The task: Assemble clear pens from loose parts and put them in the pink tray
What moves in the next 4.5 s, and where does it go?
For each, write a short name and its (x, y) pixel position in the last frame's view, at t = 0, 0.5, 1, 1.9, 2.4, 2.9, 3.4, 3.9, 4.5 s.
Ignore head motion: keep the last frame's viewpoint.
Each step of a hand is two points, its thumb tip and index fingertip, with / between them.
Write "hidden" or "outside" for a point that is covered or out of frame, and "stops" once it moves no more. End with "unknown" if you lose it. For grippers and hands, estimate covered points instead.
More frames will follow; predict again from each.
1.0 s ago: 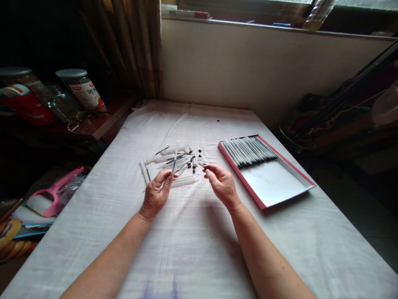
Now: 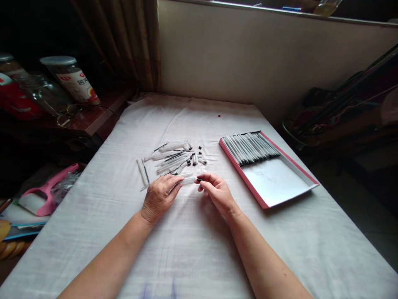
clear pen barrel: (182, 179) (183, 179) (186, 183) (187, 185) (187, 185) (190, 181) (191, 180) (193, 181) (196, 178)
right hand: (201, 183)/(198, 179) (199, 184)/(195, 180) (200, 185)/(196, 183) (201, 185)/(199, 187) (200, 187)/(198, 186) (205, 182)/(203, 182) (207, 180)/(205, 182) (209, 178)/(208, 182) (211, 176)/(210, 180)

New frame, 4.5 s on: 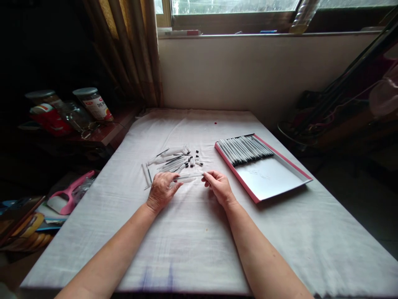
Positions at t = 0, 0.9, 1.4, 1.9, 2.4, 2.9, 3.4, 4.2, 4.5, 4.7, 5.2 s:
clear pen barrel: (190, 176) (207, 169) (208, 167) (206, 167) (198, 174) (191, 179) (191, 184) (218, 155) (255, 145) (251, 145) hidden
clear pen cap: hidden hidden hidden (176, 159) (175, 173) (177, 179) (182, 184) (208, 149) hidden hidden hidden
left hand: (181, 182)/(179, 179) (181, 171)/(178, 171) (179, 166)/(177, 166) (178, 162)/(179, 160) (179, 175)/(176, 173) (179, 181)/(179, 178) (182, 186)/(184, 184) (175, 175)/(174, 168) (178, 177)/(178, 173) stops
right hand: (203, 173)/(204, 177) (216, 171)/(214, 171) (214, 170)/(211, 169) (213, 172)/(210, 169) (208, 176)/(205, 175) (203, 180)/(201, 180) (199, 185)/(196, 184) (225, 160)/(222, 160) (255, 147)/(256, 149) (251, 148)/(252, 149) (232, 145)/(230, 144)

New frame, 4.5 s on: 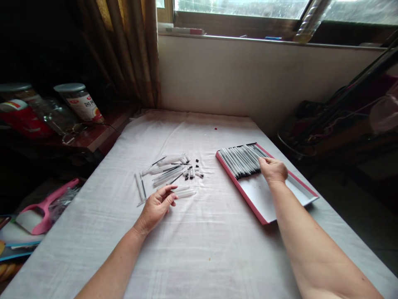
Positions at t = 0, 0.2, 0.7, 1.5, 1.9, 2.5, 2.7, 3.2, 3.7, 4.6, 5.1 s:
clear pen barrel: hidden hidden hidden hidden (180, 170) (225, 180) (220, 184) (226, 179) (222, 182) (201, 192) (203, 188)
thin pen refill: (178, 177) (178, 177) (178, 177) (178, 177) (178, 177) (178, 177) (178, 177) (175, 168) (185, 185) (189, 190) hidden
left hand: (178, 194)/(177, 187) (178, 194)/(177, 188) (176, 194)/(178, 190) (157, 184)/(162, 186) (150, 182)/(155, 184) (170, 186)/(172, 183) (178, 181)/(178, 179) (174, 174)/(173, 173) (181, 189)/(181, 190) (189, 194)/(188, 192) (189, 169)/(190, 166)
right hand: (260, 159)/(260, 160) (255, 159)/(256, 159) (237, 156)/(234, 155) (178, 175)/(177, 173) (181, 175)/(180, 174) (230, 176)/(231, 177) (225, 179)/(226, 180) (225, 178)/(222, 179) (223, 178)/(218, 179) (209, 193)/(208, 190) (208, 192)/(203, 189)

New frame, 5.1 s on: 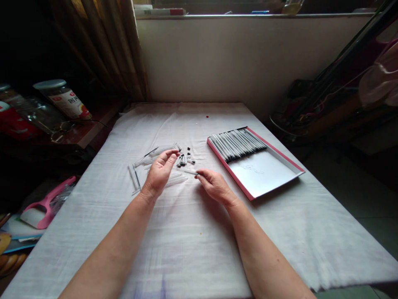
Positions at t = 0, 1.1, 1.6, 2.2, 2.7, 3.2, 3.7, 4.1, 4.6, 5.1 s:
clear pen barrel: (192, 173) (212, 158) (207, 162) (187, 176) (187, 177) (185, 179) (200, 165) (203, 163) (193, 172) (190, 176)
small black end plug: hidden (198, 164) (201, 170) (190, 181) (190, 180) (190, 180) (190, 180) (191, 177) (177, 167) (174, 168)
left hand: (175, 155)/(178, 152) (195, 167)/(194, 165) (182, 176)/(181, 174) (167, 175)/(169, 171) (166, 176)/(169, 172) (170, 178)/(173, 174) (160, 173)/(162, 166) (193, 181)/(192, 180) (177, 165)/(175, 165) (175, 168)/(174, 168)
right hand: (197, 176)/(193, 173) (207, 165)/(205, 166) (200, 169)/(200, 173) (192, 178)/(193, 185) (191, 180)/(192, 186) (190, 183)/(190, 187) (204, 169)/(202, 170) (207, 166)/(204, 166) (197, 176)/(193, 176) (194, 179)/(189, 179)

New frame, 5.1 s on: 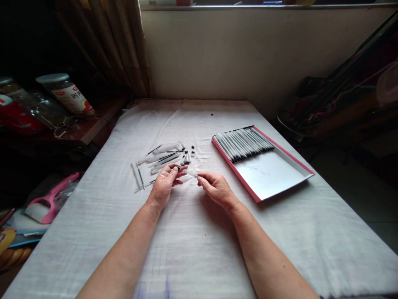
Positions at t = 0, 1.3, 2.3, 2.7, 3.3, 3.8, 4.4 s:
clear pen barrel: (195, 175) (191, 179) (187, 176) (188, 177) (187, 177) stops
left hand: (180, 167)/(178, 167) (179, 173)/(176, 173) (176, 172)/(174, 173) (175, 171)/(173, 173) stops
right hand: (199, 179)/(194, 179) (194, 183)/(194, 179) (195, 182)/(194, 177) (194, 183)/(194, 178) (197, 179)/(196, 186) (196, 179)/(197, 187) (199, 173)/(201, 178)

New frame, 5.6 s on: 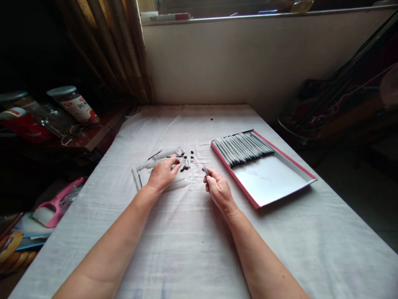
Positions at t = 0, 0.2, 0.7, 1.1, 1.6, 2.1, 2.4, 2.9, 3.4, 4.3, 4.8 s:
clear pen barrel: (206, 173) (194, 179) (191, 186) (191, 192) (190, 194) (207, 161) (256, 137) (256, 139) hidden hidden hidden
clear pen cap: (176, 166) (181, 174) (179, 183) (183, 191) (184, 194) (198, 156) (251, 133) hidden hidden hidden hidden
left hand: (181, 168)/(181, 167) (181, 176)/(180, 175) (177, 184)/(179, 183) (181, 193)/(183, 192) (181, 194)/(183, 194) (174, 182)/(176, 177) (171, 181)/(174, 178) (171, 181)/(175, 180) (171, 181)/(175, 180) (164, 181)/(171, 182) (166, 183)/(172, 182)
right hand: (206, 176)/(201, 170) (197, 183)/(192, 177) (192, 190)/(186, 186) (192, 195)/(188, 195) (190, 196)/(188, 196) (212, 166)/(206, 162) (256, 139)/(255, 138) (254, 141)/(254, 140) (226, 140)/(223, 139) (175, 163)/(174, 163) (182, 163)/(182, 164)

